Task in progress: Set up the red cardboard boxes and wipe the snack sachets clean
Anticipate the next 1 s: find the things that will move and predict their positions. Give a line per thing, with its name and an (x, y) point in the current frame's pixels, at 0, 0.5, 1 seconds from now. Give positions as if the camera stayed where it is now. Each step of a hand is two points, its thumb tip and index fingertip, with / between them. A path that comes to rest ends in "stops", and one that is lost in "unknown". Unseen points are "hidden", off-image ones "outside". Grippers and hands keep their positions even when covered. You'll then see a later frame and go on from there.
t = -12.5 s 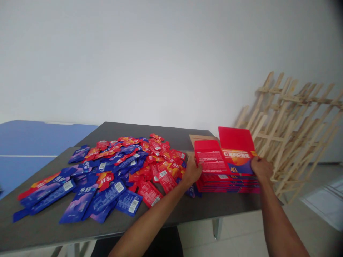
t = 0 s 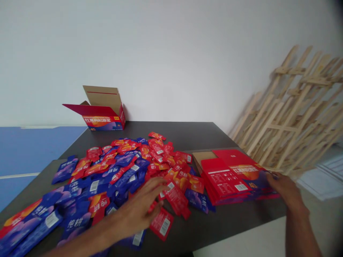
red cardboard box: (235, 173) (227, 171) (229, 169)
left hand: (159, 204)/(171, 189) (203, 207)/(202, 190) (206, 185)/(209, 187)

